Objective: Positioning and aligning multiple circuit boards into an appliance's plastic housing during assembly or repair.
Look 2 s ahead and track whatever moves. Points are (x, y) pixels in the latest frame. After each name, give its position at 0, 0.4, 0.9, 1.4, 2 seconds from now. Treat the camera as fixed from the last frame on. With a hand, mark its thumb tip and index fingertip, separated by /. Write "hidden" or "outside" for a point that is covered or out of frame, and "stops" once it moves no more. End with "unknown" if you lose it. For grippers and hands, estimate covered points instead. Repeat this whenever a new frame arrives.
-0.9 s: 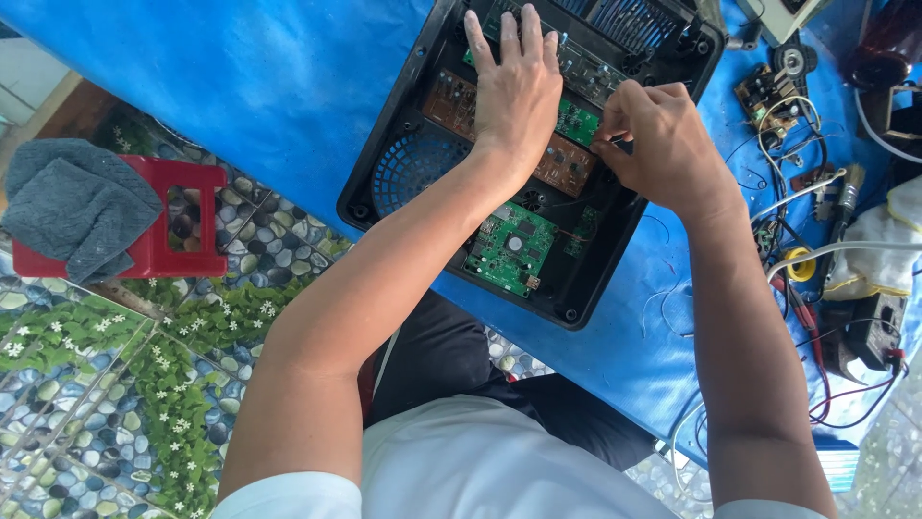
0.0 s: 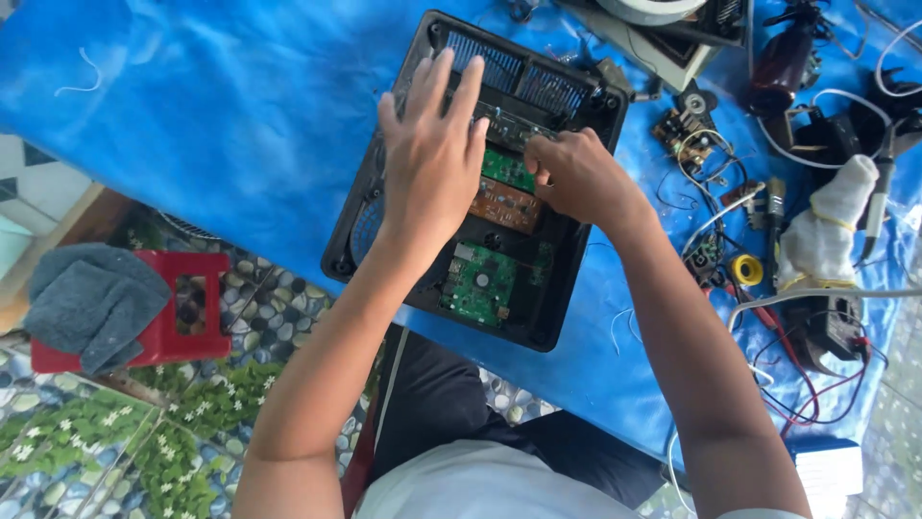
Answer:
left hand: (481, 118)/(476, 61) (232, 229)/(232, 207) (367, 323)/(343, 317) (451, 337)/(422, 316) (452, 353)/(420, 321)
right hand: (543, 183)/(532, 170) (611, 141)/(610, 139) (691, 160)/(688, 148) (657, 222)/(659, 205) (599, 256)/(601, 243)

